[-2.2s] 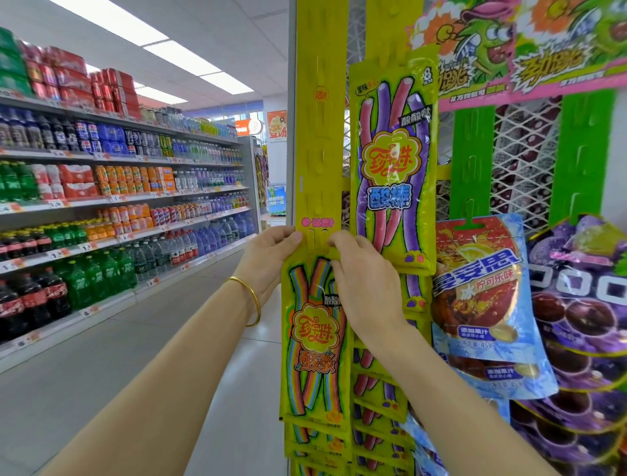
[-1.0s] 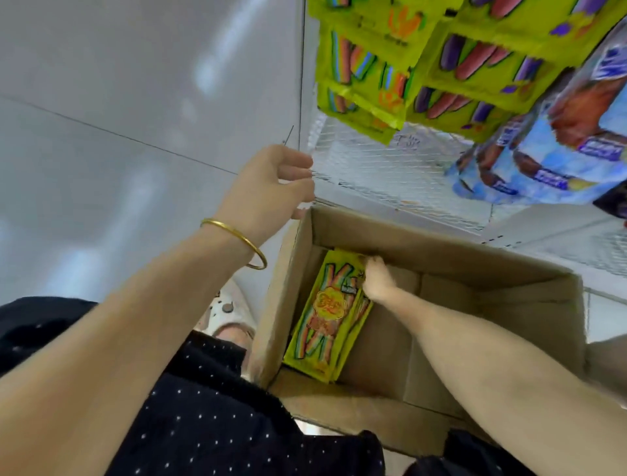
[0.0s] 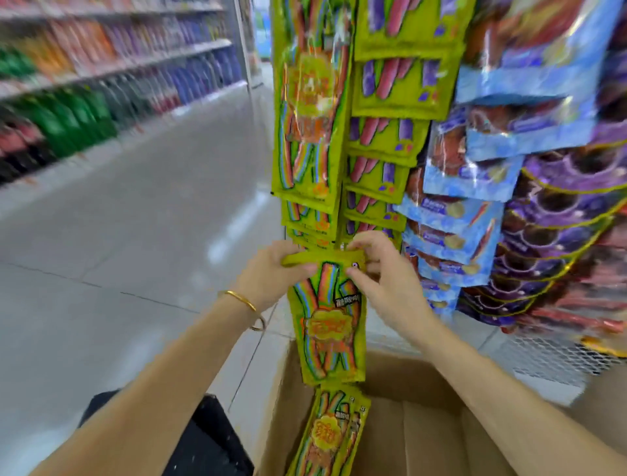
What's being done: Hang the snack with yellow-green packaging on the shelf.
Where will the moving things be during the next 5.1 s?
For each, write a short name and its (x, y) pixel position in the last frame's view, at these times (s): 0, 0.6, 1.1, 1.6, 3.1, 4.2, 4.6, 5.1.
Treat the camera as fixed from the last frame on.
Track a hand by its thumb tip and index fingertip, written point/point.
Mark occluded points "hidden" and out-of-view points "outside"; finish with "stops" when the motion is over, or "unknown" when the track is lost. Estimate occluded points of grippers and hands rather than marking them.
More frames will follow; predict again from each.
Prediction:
yellow-green rainbow candy packet: (329, 319) (349, 10) (350, 20) outside (312, 134) stops
yellow-green rainbow candy packet: hidden hidden hidden hidden hidden (312, 416) (315, 401) (337, 315)
left hand: (313, 267)/(307, 260) outside outside outside outside (299, 377)/(302, 368) (300, 370)/(286, 345) (320, 265)/(313, 265)
right hand: (344, 268)/(345, 249) outside outside outside outside (340, 401)/(345, 400) (332, 376)/(326, 373) (350, 273)/(349, 257)

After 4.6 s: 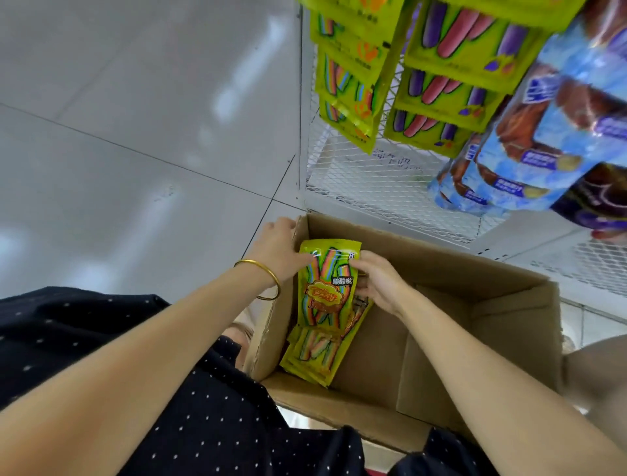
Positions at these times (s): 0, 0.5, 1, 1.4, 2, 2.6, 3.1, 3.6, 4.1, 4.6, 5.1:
yellow-green rainbow candy packet: (326, 290) (412, 203) hidden hidden hidden hidden hidden hidden hidden hidden hidden
yellow-green rainbow candy packet: hidden hidden hidden hidden hidden hidden hidden hidden (340, 327) (337, 323) (339, 300)
left hand: (311, 254)/(295, 222) (371, 89)/(355, 91) unknown
right hand: (347, 261)/(341, 257) (429, 114)/(438, 75) unknown

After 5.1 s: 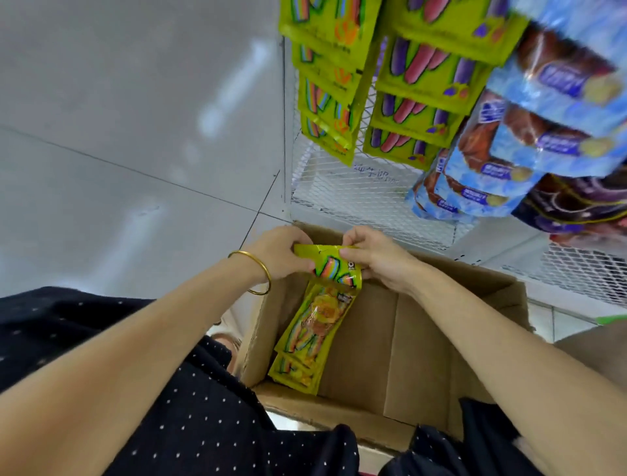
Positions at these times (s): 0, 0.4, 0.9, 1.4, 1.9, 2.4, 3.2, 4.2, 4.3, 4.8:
yellow-green rainbow candy packet: (323, 304) (353, 186) hidden hidden hidden hidden outside stops
yellow-green rainbow candy packet: hidden hidden hidden hidden hidden hidden (328, 343) (319, 308) (328, 289) (428, 176)
left hand: (315, 261)/(313, 245) (319, 37)/(327, 35) unknown
right hand: (337, 253)/(343, 248) (391, 44)/(397, 24) unknown

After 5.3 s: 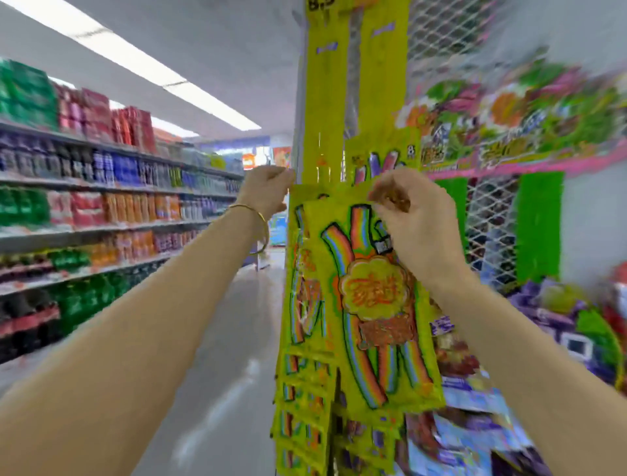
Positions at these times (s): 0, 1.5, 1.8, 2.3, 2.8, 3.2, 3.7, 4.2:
yellow-green rainbow candy packet: (375, 299) (325, 248) (314, 249) (307, 280) stops
left hand: (294, 173)/(301, 187) (308, 148)/(313, 135) (303, 161)/(301, 140) outside/(293, 464) outside outside outside outside
right hand: (372, 199)/(366, 194) (339, 146)/(334, 135) (342, 148)/(344, 128) outside outside outside outside outside

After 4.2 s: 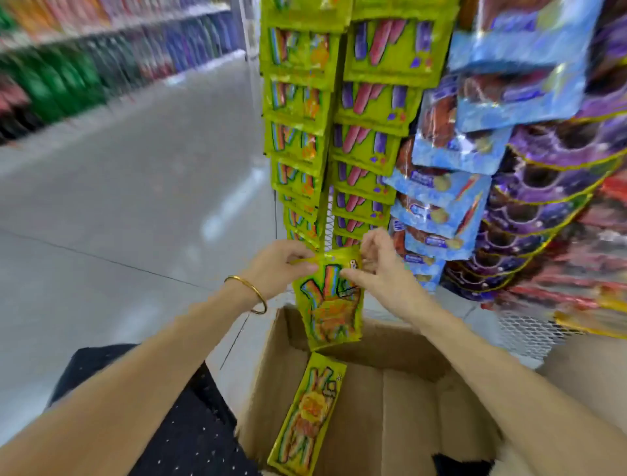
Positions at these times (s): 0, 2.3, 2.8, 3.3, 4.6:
yellow-green rainbow candy packet: (330, 302) outside outside outside outside
left hand: (317, 265)/(318, 263) outside unknown

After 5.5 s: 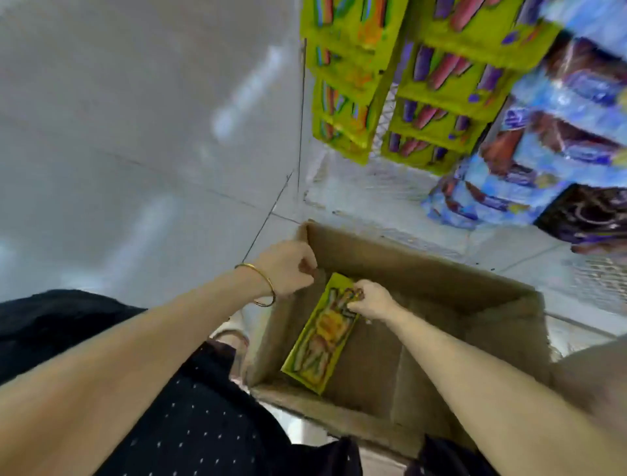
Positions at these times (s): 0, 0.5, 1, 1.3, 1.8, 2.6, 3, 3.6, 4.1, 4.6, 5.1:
yellow-green rainbow candy packet: (325, 332) (322, 326) (383, 236) hidden hidden hidden hidden hidden hidden hidden hidden
left hand: (309, 275)/(314, 264) (303, 256)/(307, 248) (366, 175)/(366, 173) unknown
right hand: (347, 308)/(352, 294) (346, 292)/(344, 287) (406, 189)/(417, 191) unknown

